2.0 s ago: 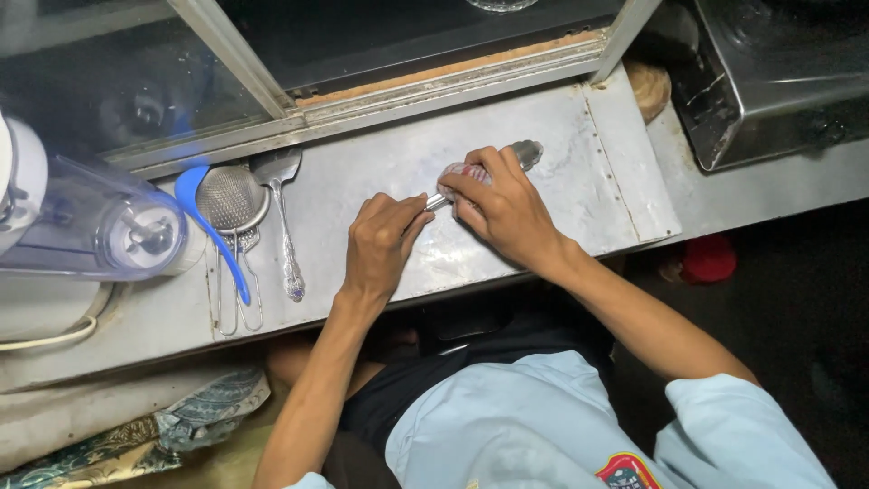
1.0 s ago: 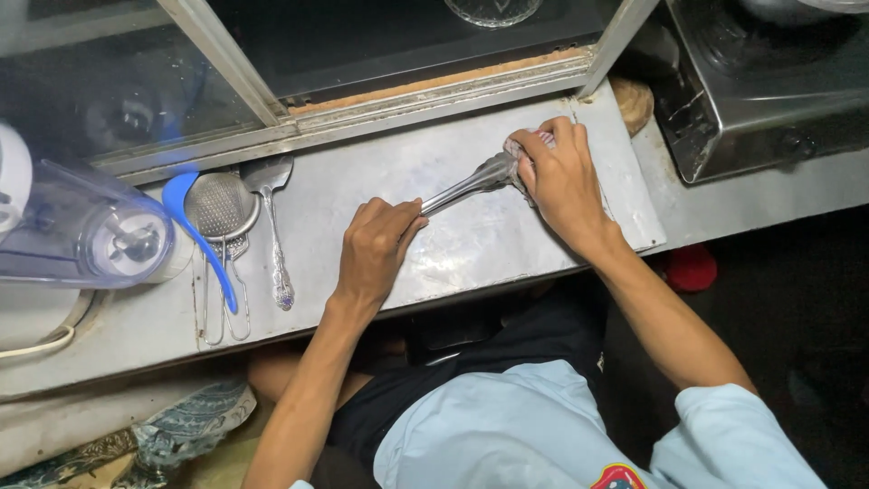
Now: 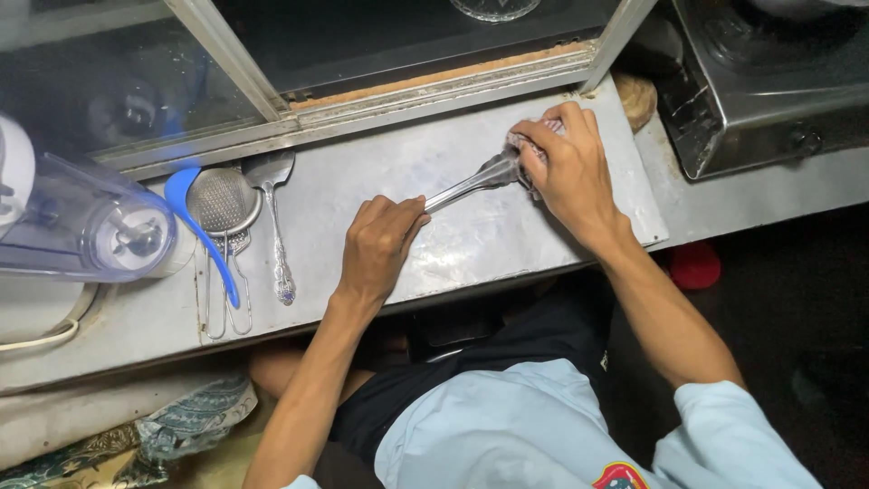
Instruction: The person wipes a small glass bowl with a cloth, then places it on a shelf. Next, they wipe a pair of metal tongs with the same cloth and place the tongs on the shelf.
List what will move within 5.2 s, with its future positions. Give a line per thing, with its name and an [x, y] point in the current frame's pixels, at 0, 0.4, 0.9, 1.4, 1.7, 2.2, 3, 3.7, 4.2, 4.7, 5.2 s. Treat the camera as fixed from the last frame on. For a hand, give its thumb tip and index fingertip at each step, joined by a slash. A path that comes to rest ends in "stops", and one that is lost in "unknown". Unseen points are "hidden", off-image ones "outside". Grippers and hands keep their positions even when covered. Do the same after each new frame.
red and white checked cloth: [536, 149] [498, 159] [446, 198] [477, 176] [520, 169] [476, 186] [519, 160] [446, 190] [532, 154] [462, 178] [549, 160]
right hand: [518, 148]/[514, 138] [478, 173]/[473, 165] [440, 211]/[431, 201] [461, 196]/[453, 188] [502, 166]/[496, 159] [470, 191]/[463, 182] [501, 163]/[497, 159] [439, 202]/[431, 187] [512, 160]/[510, 139] [449, 188]/[446, 177] [538, 150]/[532, 137]

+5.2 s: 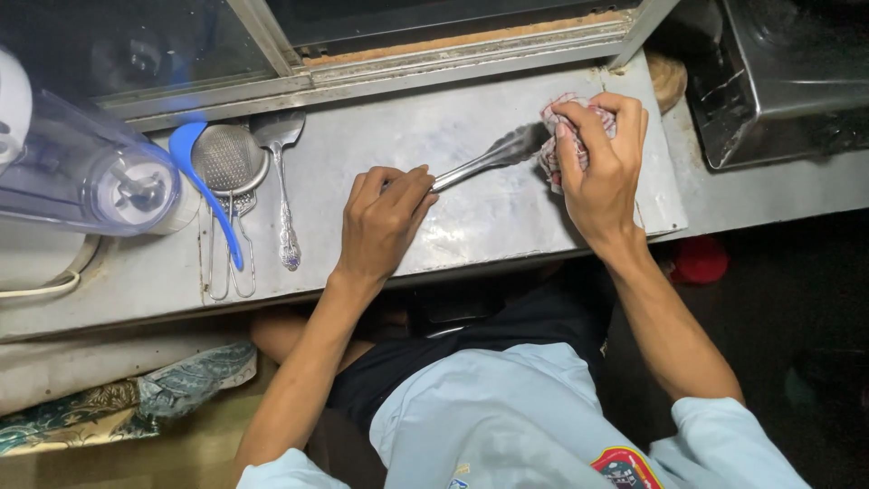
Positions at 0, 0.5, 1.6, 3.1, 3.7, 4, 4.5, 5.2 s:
red and white checked cloth: [573, 136] [478, 166] [460, 165] [472, 150] [515, 106] [542, 115] [490, 120] [491, 120]
right hand: [563, 125]/[557, 110] [466, 179]/[461, 167] [458, 175]/[452, 166] [456, 169]/[451, 161] [511, 111]/[507, 109] [524, 108]/[518, 109] [468, 145]/[466, 140] [475, 135]/[473, 132]

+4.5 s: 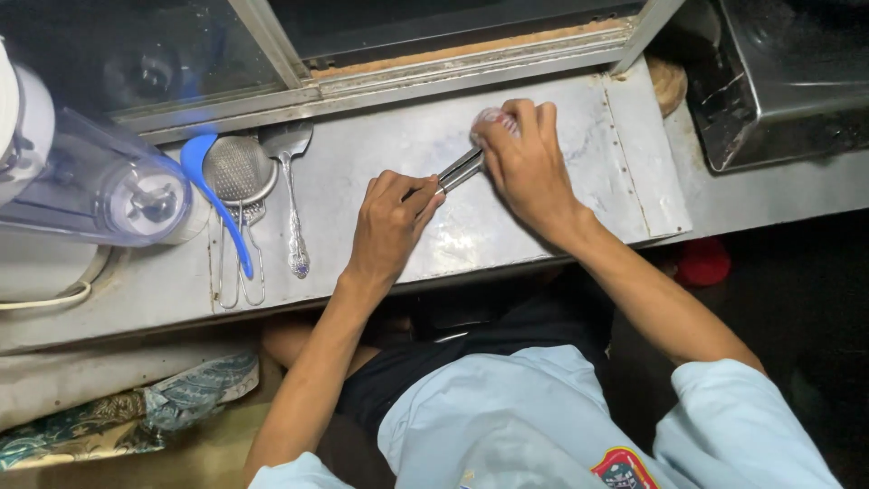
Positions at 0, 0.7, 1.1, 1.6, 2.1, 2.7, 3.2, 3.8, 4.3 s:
red and white checked cloth: [494, 129] [495, 129] [466, 159] [469, 164] [486, 162] [494, 158] [492, 170] [466, 161] [570, 103]
right hand: [473, 153]/[470, 149] [479, 144]/[476, 141] [464, 166]/[458, 155] [468, 175]/[458, 159] [482, 178]/[475, 170] [485, 182]/[477, 175] [482, 187]/[473, 179] [468, 164]/[460, 159] [576, 83]/[558, 77]

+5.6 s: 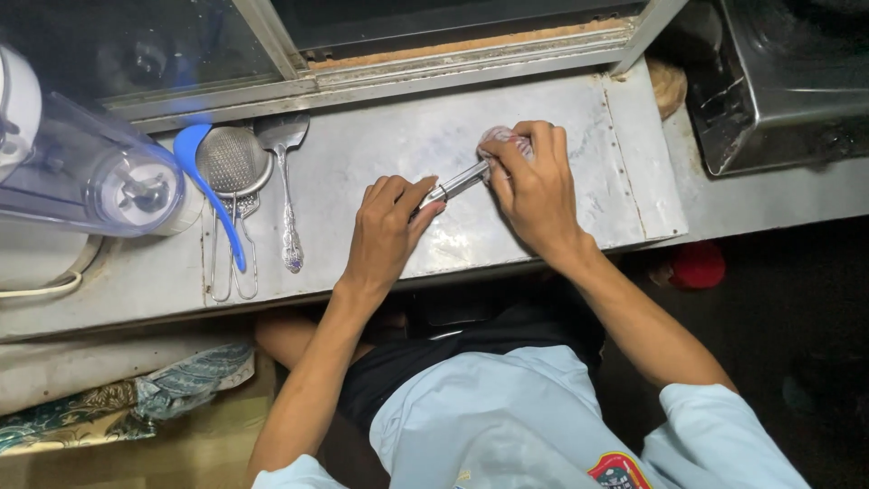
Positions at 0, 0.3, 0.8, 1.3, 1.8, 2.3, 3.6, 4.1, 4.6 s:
red and white checked cloth: [505, 147] [496, 150] [501, 147] [502, 146] [490, 156] [542, 141] [527, 149] [522, 155] [525, 143]
right hand: [487, 163]/[481, 156] [478, 166]/[473, 159] [490, 157]/[486, 149] [490, 164]/[483, 154] [485, 169]/[476, 161] [530, 134]/[526, 126] [523, 143]/[516, 135] [522, 152]/[513, 142] [510, 149]/[504, 139]

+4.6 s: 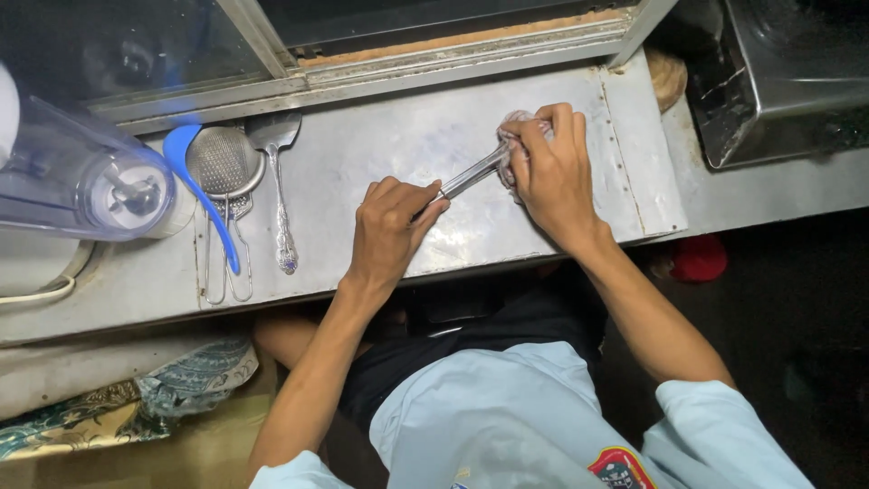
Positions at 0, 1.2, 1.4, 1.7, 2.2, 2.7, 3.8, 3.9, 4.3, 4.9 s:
red and white checked cloth: [520, 143] [532, 132] [470, 177] [485, 162] [463, 172] [489, 162] [467, 176] [455, 176] [469, 170] [497, 152]
right hand: [504, 148]/[499, 139] [513, 137]/[509, 127] [470, 176]/[463, 165] [480, 171]/[474, 160] [463, 178]/[457, 167] [486, 165]/[480, 155] [458, 185]/[448, 172] [448, 187]/[439, 176] [464, 175]/[460, 165] [490, 162]/[484, 153]

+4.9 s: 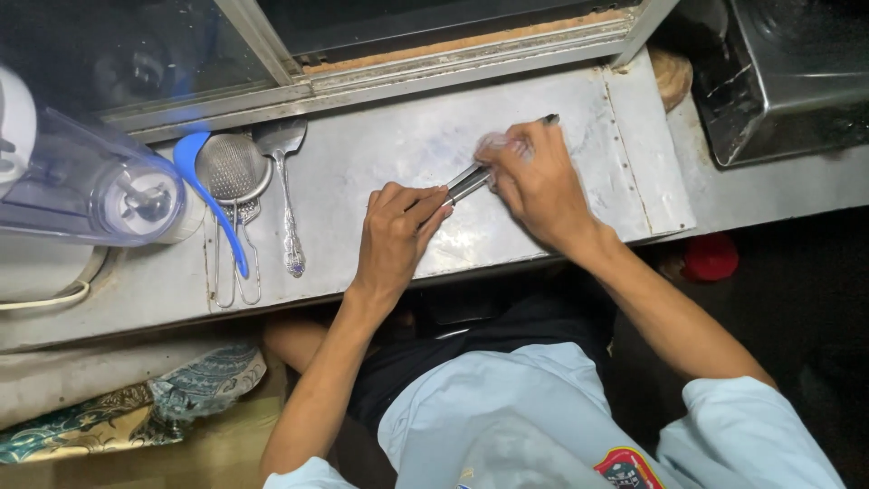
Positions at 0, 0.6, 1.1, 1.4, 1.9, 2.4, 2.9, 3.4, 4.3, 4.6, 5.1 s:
metal tongs: [486, 170] [488, 170] [472, 155] [470, 139] [466, 143] [472, 113] [460, 40] outside outside outside outside
red and white checked cloth: [502, 153] [468, 171] [587, 155] [521, 179] [508, 187] [520, 193] stops
left hand: [449, 209]/[449, 195] [452, 206]/[445, 183] [435, 198]/[431, 174] [432, 191]/[424, 161] [413, 185]/[416, 165] [457, 190]/[459, 161] [467, 116]/[466, 105] [469, 46]/[463, 43] [477, 45]/[462, 3] [476, 28]/outside [469, 8]/outside
right hand: [496, 163]/[490, 154] [466, 181]/[461, 173] [588, 136]/[577, 125] [515, 174]/[506, 163] [505, 164]/[503, 151] [466, 168]/[469, 155] [467, 118]/[460, 90] [457, 129]/[480, 23] [476, 75]/[482, 13] [475, 32]/outside [472, 21]/outside

